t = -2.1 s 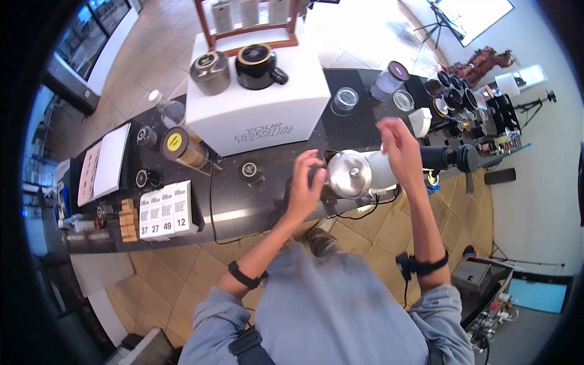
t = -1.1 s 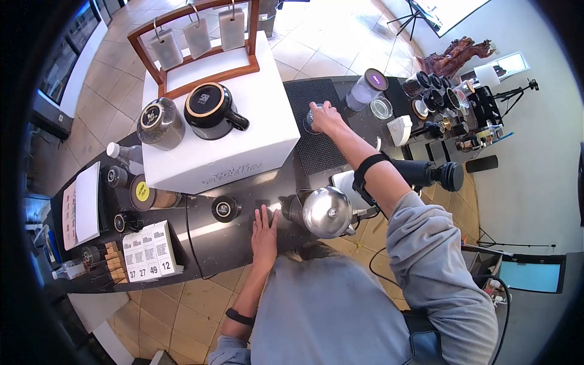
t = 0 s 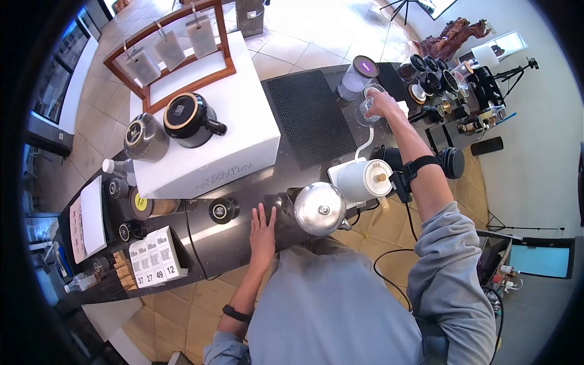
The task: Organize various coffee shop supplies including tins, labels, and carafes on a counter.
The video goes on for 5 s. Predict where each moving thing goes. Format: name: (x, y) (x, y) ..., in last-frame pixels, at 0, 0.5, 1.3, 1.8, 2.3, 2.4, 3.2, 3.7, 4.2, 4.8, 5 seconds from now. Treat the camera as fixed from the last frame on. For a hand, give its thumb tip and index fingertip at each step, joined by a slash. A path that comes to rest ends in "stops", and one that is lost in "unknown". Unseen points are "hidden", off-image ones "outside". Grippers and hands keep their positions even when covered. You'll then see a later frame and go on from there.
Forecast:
clear glass carafe: (368, 112) (363, 123) stops
dark green ceramic cup: (222, 211) (222, 211) (222, 211) (222, 211) (222, 211) (222, 211) (225, 208) (232, 204) (232, 203) (224, 214) (213, 242)
gray ceramic cup: (102, 266) (102, 266) (102, 266) (102, 266) (102, 266) (102, 266) (102, 266) (101, 265) (96, 270) (80, 305) (95, 311)
left hand: (267, 233)/(274, 206) (267, 231)/(274, 205) (271, 228)/(269, 205) (269, 243)/(269, 235) (208, 318)/(209, 317) (192, 328)/(195, 326) (98, 291)/(95, 286) (103, 276)/(92, 261) (98, 278)/(86, 265) (83, 317)/(68, 301) (98, 330)/(79, 303)
right hand: (367, 115)/(367, 92) (365, 126)/(365, 107) (386, 83)/(382, 86) (246, 264)/(248, 259) (258, 270)/(248, 257) (260, 274)/(249, 260) (212, 217)/(217, 191) (222, 216)/(221, 189) (222, 217)/(222, 188) (208, 228)/(210, 201) (202, 259)/(202, 234)

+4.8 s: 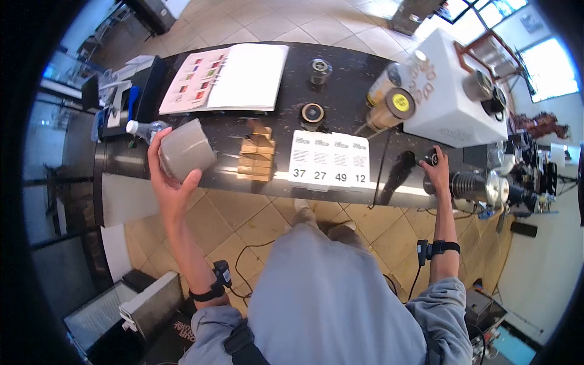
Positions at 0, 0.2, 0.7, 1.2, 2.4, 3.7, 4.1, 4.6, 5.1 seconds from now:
dark green ceramic cup: (431, 159) (437, 173) (480, 257) (523, 244) (499, 146) (484, 155) stops
gray ceramic cup: (186, 150) (267, 171) (466, 231) (518, 208) (489, 146) (474, 151) stops
left hand: (200, 170)/(165, 127) (289, 204)/(251, 135) (474, 252)/(479, 215) (518, 224)/(528, 199) (491, 158)/(493, 138) (477, 159)/(475, 144) stops
right hand: (421, 161)/(435, 144) (433, 180)/(448, 162) (479, 270)/(494, 249) (520, 254)/(532, 241) (499, 155)/(500, 138) (486, 163)/(483, 148) (487, 163)/(484, 148) stops

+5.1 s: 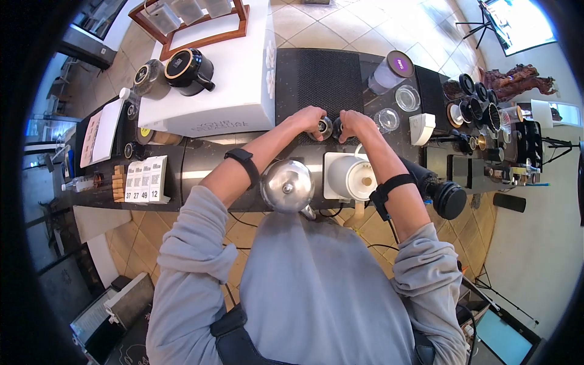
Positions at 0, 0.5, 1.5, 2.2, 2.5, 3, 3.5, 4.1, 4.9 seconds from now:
left hand: (319, 139)/(322, 117) (319, 140)/(321, 118) (323, 124)/(325, 101) (174, 136)/(180, 124) (149, 162)/(153, 152) (156, 166)/(160, 155) (165, 175)/(168, 164) (146, 176)/(147, 169) (124, 127)/(118, 115)
right hand: (342, 142)/(346, 121) (341, 141)/(344, 117) (343, 116)/(341, 97) (345, 134)/(340, 109) (348, 139)/(347, 119) (346, 140)/(350, 122) (345, 138)/(351, 123) (312, 142)/(328, 136) (136, 101)/(122, 73)

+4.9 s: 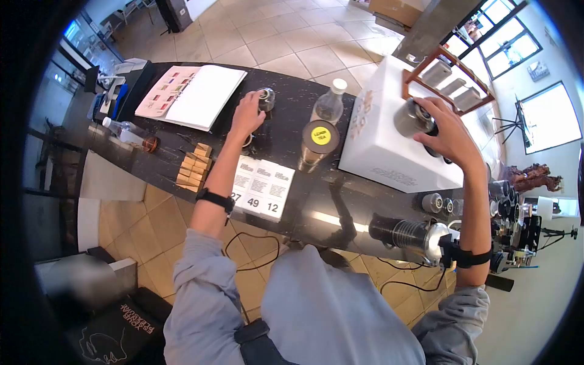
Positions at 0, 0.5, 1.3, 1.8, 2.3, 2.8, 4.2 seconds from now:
gray ceramic cup: (266, 99) (268, 98) (257, 74) (466, 189) (494, 208) (464, 182) (436, 183)
gray-brown ceramic cup: (413, 119) (412, 120) (415, 106) (519, 219) (498, 206) (466, 185) (442, 187)
left hand: (263, 110)/(261, 90) (269, 105)/(270, 84) (269, 76)/(251, 55) (469, 223)/(493, 171) (497, 227)/(511, 205) (469, 195)/(474, 176) (439, 193)/(446, 176)
right hand: (420, 133)/(421, 94) (419, 133)/(411, 92) (423, 125)/(421, 84) (518, 253)/(540, 221) (499, 224)/(514, 204) (470, 199)/(476, 177) (449, 196)/(450, 181)

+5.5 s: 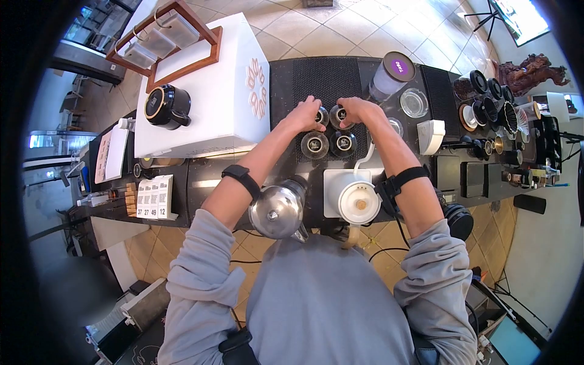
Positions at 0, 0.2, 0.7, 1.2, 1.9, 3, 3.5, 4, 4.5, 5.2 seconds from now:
gray ceramic cup: (319, 117) (319, 116) (311, 117) (311, 117) (311, 117) (311, 117) (311, 117) (311, 117) (311, 117) (302, 119)
gray-brown ceramic cup: (340, 117) (341, 117) (342, 117) (342, 117) (342, 117) (342, 117) (337, 117) (331, 116) stops
left hand: (322, 129)/(319, 104) (324, 128)/(319, 101) (296, 109)/(294, 99) (293, 113)/(287, 106) (294, 115)/(292, 112) (296, 116)/(291, 113) (291, 118)/(286, 115) (286, 118)/(283, 114) (284, 116)/(280, 113) (305, 108)/(287, 102)
right hand: (343, 127)/(341, 106) (340, 125)/(342, 104) (336, 104)/(350, 91) (333, 106)/(349, 94) (333, 108)/(353, 92) (334, 108)/(350, 90) (328, 108)/(344, 90) (320, 108)/(339, 97) (318, 108)/(336, 98) (318, 116)/(332, 96)

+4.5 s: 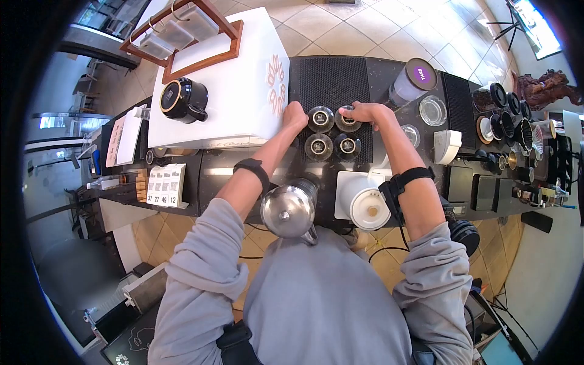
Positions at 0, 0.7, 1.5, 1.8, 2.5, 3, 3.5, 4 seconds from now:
left hand: (302, 114)/(298, 110) (323, 108)/(306, 100) (327, 129)/(321, 103) (327, 130)/(321, 105) (319, 146)/(322, 103) (318, 146)/(310, 111) (322, 159)/(304, 144) (323, 158)/(316, 147)
right hand: (337, 109)/(355, 100) (336, 117)/(352, 97) (343, 130)/(349, 108) (343, 130)/(349, 106) (339, 146)/(363, 137) (335, 157)/(352, 142) (333, 155)/(350, 142) (333, 152)/(349, 138)

